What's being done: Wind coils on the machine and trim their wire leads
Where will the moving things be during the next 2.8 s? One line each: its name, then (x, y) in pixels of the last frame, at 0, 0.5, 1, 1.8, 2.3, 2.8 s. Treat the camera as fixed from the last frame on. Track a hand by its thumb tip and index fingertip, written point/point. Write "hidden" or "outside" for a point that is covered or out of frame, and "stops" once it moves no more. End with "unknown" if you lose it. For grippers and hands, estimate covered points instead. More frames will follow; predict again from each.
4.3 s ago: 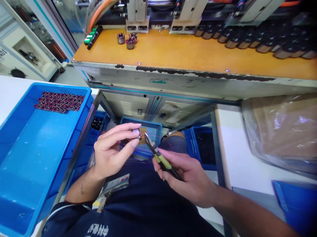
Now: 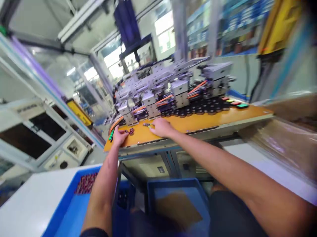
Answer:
green and black cutting pliers: (150, 125) (151, 128) (151, 134) stops
small wound stator coil: (122, 141) (117, 146) (147, 197) (160, 207) (166, 210) (170, 213)
left hand: (127, 127)/(124, 125) (122, 145)/(112, 141) (150, 206)/(126, 181) (162, 216)/(138, 187) (164, 220)/(145, 187) (170, 224)/(164, 202)
right hand: (150, 129)/(152, 126) (149, 129)/(151, 126) (158, 204)/(161, 209) (155, 201)/(164, 206) (163, 203)/(170, 209) (164, 204)/(176, 212)

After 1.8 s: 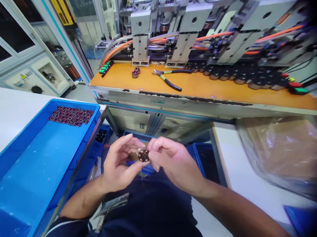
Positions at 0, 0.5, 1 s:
small wound stator coil: (144, 155) (148, 159) (150, 161)
left hand: (147, 165)/(132, 135) (148, 168)/(141, 137) (155, 173)/(156, 155)
right hand: (147, 153)/(153, 158) (155, 156)/(158, 161) (158, 158)/(164, 165)

